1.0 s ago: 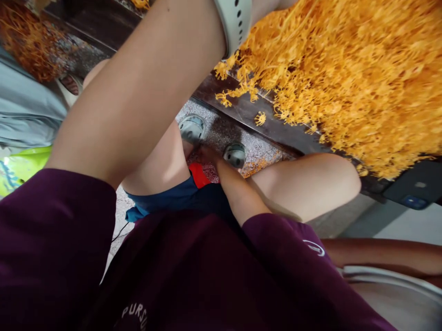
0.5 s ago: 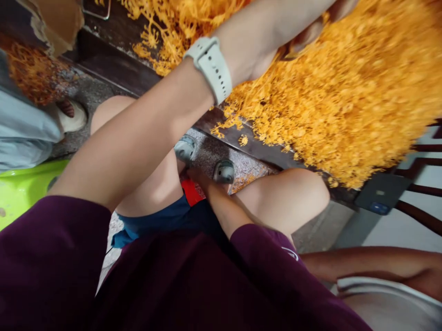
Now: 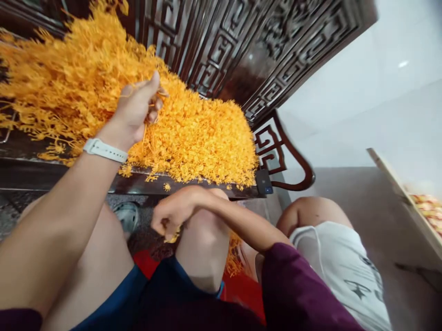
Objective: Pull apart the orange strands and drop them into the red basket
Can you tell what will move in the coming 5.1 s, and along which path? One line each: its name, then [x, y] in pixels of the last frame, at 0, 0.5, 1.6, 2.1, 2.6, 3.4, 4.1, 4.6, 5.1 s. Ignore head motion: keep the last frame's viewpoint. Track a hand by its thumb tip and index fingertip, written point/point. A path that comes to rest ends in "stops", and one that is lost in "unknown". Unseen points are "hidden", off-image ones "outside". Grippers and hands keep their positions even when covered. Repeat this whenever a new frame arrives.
orange plastic flower sprig: [146, 99] [182, 113] hidden [233, 183] [225, 157] [220, 155] [219, 166] [194, 128] [213, 136]
left hand: [156, 69]/[161, 90] [193, 77]/[190, 104] [211, 137]/[189, 109] [249, 170]/[242, 164] [235, 149]/[230, 150] [229, 144]/[234, 148] [231, 151]/[230, 155] [200, 125]/[204, 121] [229, 140]/[220, 144]
right hand: [164, 241]/[165, 225] [205, 172]/[203, 171] [247, 167]/[252, 165] [249, 177]/[261, 163] [247, 171]/[249, 164] [251, 172]/[261, 170] [223, 173]/[219, 179] [198, 257]/[185, 255] [228, 167]/[227, 165]

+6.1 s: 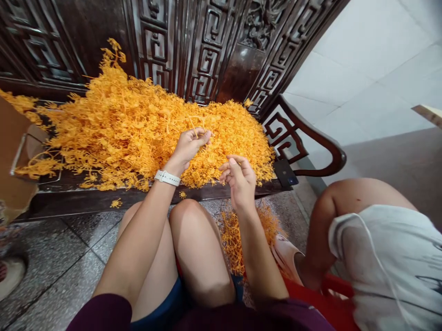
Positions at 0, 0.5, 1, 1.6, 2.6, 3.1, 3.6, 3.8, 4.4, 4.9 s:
orange plastic flower sprig: [197, 135] [181, 132] [203, 143] [195, 133] [192, 132] [207, 145] [184, 138] [186, 138] [200, 148] [179, 132]
left hand: [212, 133]/[210, 138] [192, 120]/[189, 125] [211, 130]/[211, 135] [203, 123]/[204, 125] [202, 119]/[198, 123] [229, 145]/[218, 142] [194, 122]/[188, 126] [201, 123]/[193, 127] [220, 138]/[205, 138] [195, 129]/[192, 122]
right hand: [229, 159]/[228, 158] [186, 323]/[189, 321] [216, 156]/[221, 154] [230, 214]/[215, 229] [214, 248]/[205, 256] [215, 159]/[218, 157] [224, 243]/[218, 253] [230, 159]/[224, 154] [209, 157]/[211, 160] [211, 325]/[220, 323]

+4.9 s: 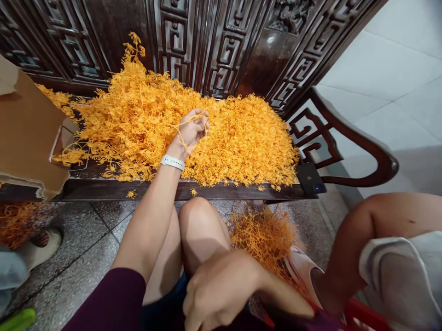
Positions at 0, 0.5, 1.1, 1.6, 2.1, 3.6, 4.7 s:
orange plastic flower sprig: [193, 129] [193, 134] [201, 137] [198, 139] [197, 131] [209, 140] [202, 140]
left hand: [211, 126]/[208, 118] [218, 113]/[213, 130] [221, 123]/[210, 138] [214, 108]/[208, 131] [209, 112]/[199, 128] [215, 109]/[213, 129] [203, 116]/[204, 130]
right hand: outside [237, 171]/[234, 167] [197, 222]/[209, 231] [246, 167]/[239, 168] [203, 217]/[208, 229] [223, 176]/[221, 188] [255, 187]/[229, 188]

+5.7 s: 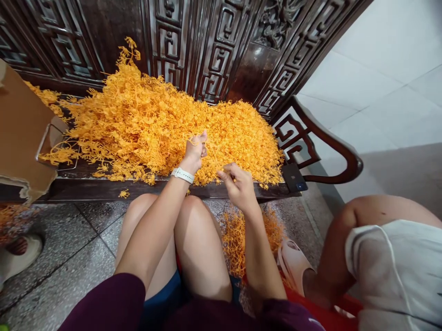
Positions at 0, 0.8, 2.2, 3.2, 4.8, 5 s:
orange plastic flower sprig: [202, 147] [200, 146] [206, 148] [207, 149] hidden [315, 250]
left hand: [209, 130]/[205, 140] [200, 124]/[202, 130] [207, 127]/[207, 136] [205, 126]/[205, 135] [213, 133]/[213, 137] [194, 127]/[196, 128]
right hand: [219, 174]/[220, 182] [224, 165]/[226, 161] [208, 153]/[214, 163] [221, 157]/[220, 160] unknown

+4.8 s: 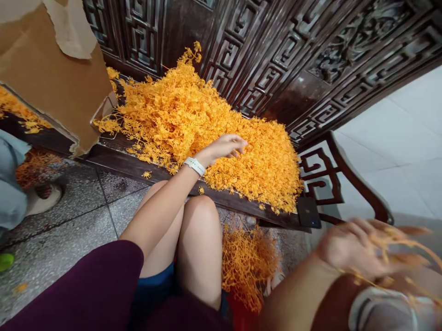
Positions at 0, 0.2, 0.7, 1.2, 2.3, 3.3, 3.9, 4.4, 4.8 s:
orange plastic flower sprig: hidden hidden hidden [199, 121] [219, 133] [274, 150] [316, 171] [371, 199] [379, 228]
left hand: [247, 146]/[245, 149] [229, 135]/[231, 137] [199, 128]/[195, 121] [201, 120]/[197, 102] [210, 126]/[196, 102] [211, 135]/[199, 96] [208, 135]/[194, 101] [204, 129]/[184, 110] [264, 171]/[265, 154]

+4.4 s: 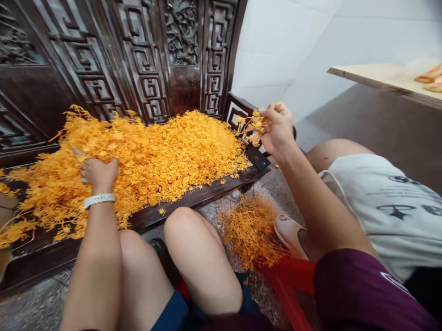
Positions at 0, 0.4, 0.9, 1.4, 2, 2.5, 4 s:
orange plastic flower sprig: [251, 127] [258, 144] [200, 186] [194, 195] [186, 177] [198, 177] [194, 176]
left hand: [120, 159]/[87, 156] [178, 159]/[168, 147] [191, 176]/[198, 169] [204, 184]/[198, 193] [186, 172]/[183, 183] [194, 180]/[199, 171] [183, 181]/[188, 178]
right hand: [262, 103]/[274, 112] [277, 112]/[281, 119] [215, 150]/[208, 143] [224, 150]/[227, 146] [229, 137]/[217, 144] [201, 165]/[201, 169] [192, 177]/[190, 174]

